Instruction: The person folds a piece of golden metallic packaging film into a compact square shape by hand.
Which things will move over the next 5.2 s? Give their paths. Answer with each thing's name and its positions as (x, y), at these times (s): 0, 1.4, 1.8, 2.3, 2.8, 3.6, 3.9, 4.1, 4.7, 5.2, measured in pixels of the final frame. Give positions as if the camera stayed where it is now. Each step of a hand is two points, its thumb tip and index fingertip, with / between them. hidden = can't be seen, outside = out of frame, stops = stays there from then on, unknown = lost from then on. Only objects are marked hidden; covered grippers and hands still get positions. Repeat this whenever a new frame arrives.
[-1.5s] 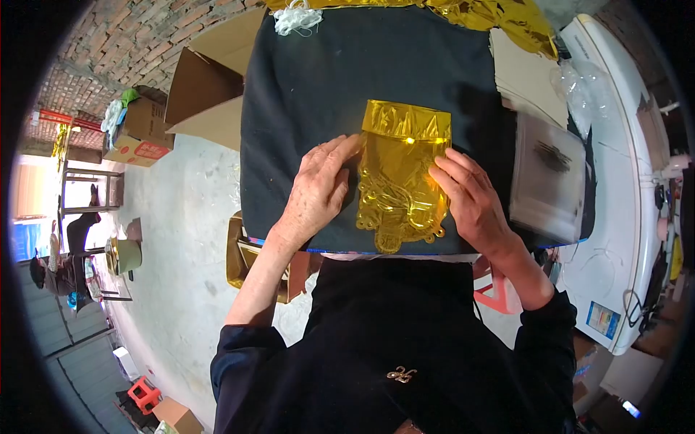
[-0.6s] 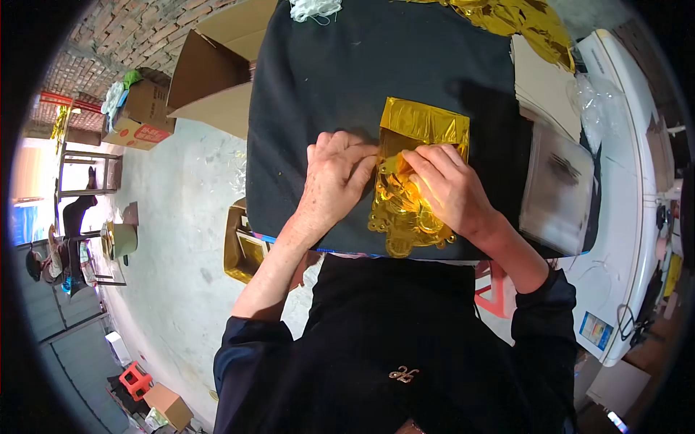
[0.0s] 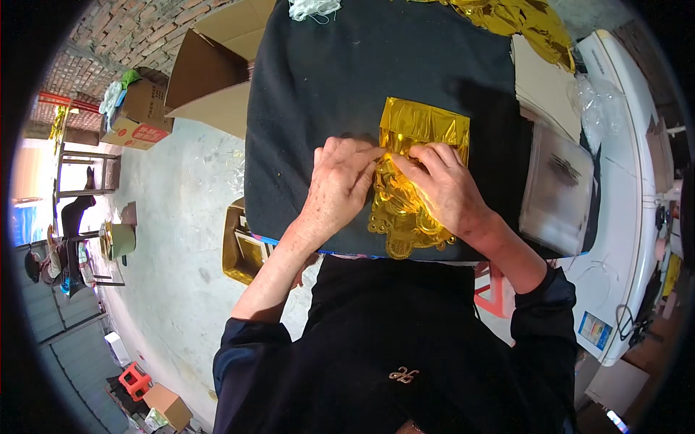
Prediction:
left hand: (372, 167)/(380, 152) (386, 180)/(392, 166) (386, 183)/(389, 166) (372, 166)/(382, 148) (384, 156)/(394, 142) (386, 156)/(398, 143) (385, 156)/(397, 145) (386, 156)/(405, 139) (383, 156)/(420, 131) (379, 158)/(419, 136)
right hand: (415, 183)/(397, 158) (414, 189)/(402, 170) (415, 187)/(400, 160) (413, 187)/(398, 155) (410, 185)/(397, 160) (399, 195)/(388, 181) (400, 194)/(388, 177) (405, 200)/(391, 182) (407, 205)/(390, 185) (479, 178)/(475, 170)

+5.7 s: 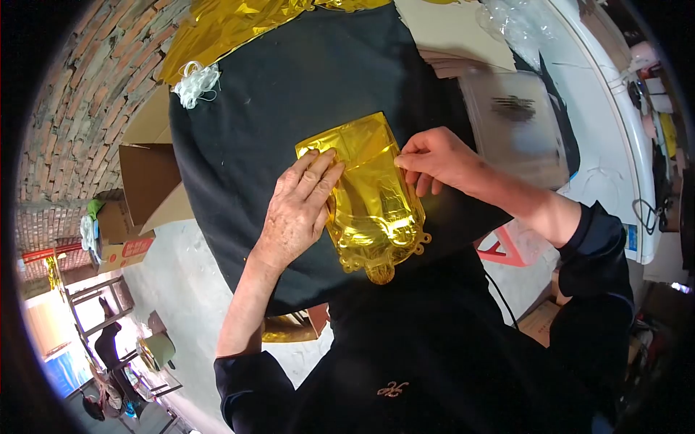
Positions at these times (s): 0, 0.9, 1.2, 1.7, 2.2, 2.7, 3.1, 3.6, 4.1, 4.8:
golden foil film: (363, 196) (366, 195) (367, 194) (368, 194) (367, 197) (369, 202) (372, 210) (370, 209) (370, 210) (361, 178)
left hand: (316, 198)/(339, 163) (319, 198)/(342, 163) (322, 196)/(344, 163) (323, 196)/(347, 164) (323, 194)/(348, 164) (319, 194)/(344, 163) (325, 206)/(349, 174) (329, 203)/(348, 173) stops
right hand: (395, 161)/(401, 170) (393, 160)/(406, 169) (397, 160)/(407, 169) (380, 180)/(368, 128) (389, 186)/(371, 128) (424, 265)/(395, 204) (423, 261)/(395, 220) (413, 266)/(394, 224) (414, 239)/(396, 222) (407, 195)/(402, 187)

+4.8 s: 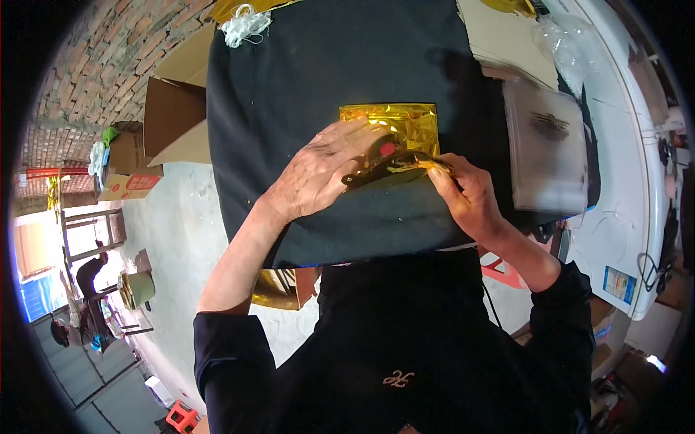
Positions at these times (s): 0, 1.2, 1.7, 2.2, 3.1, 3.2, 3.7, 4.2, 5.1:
left hand: (351, 164)/(377, 134) (354, 156)/(343, 156) (395, 191)/(391, 140) (413, 208)/(411, 141) (414, 208)/(408, 143) (413, 209)/(410, 147) (412, 209)/(414, 154) (406, 197)/(409, 147) (424, 198)/(400, 137)
right hand: (432, 174)/(428, 166) (423, 140)/(437, 149) (421, 138)/(438, 149) (423, 142)/(433, 146) (439, 159)/(450, 148) (438, 159)/(447, 150) (391, 186)/(397, 127) (394, 190)/(417, 124) (402, 175)/(416, 125)

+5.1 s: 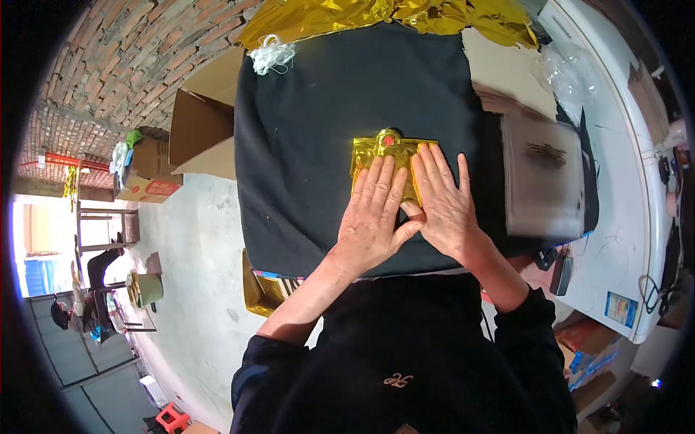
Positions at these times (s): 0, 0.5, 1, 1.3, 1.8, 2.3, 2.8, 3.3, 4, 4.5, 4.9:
left hand: (422, 223)/(403, 168) (424, 222)/(399, 167) (425, 223)/(399, 166) (426, 224)/(397, 166) (426, 225)/(397, 166) (426, 222)/(396, 167) (417, 214)/(393, 166) (381, 208)/(372, 165) (348, 171)/(345, 167) (349, 163)/(347, 162) (362, 155)/(353, 151)
right hand: (405, 202)/(418, 158) (412, 168)/(402, 142) (405, 158)/(395, 139) (403, 154)/(398, 147) (399, 149)/(404, 144) (401, 145)/(400, 139) (389, 190)/(384, 160) (386, 201)/(383, 154) (384, 209)/(371, 164) stops

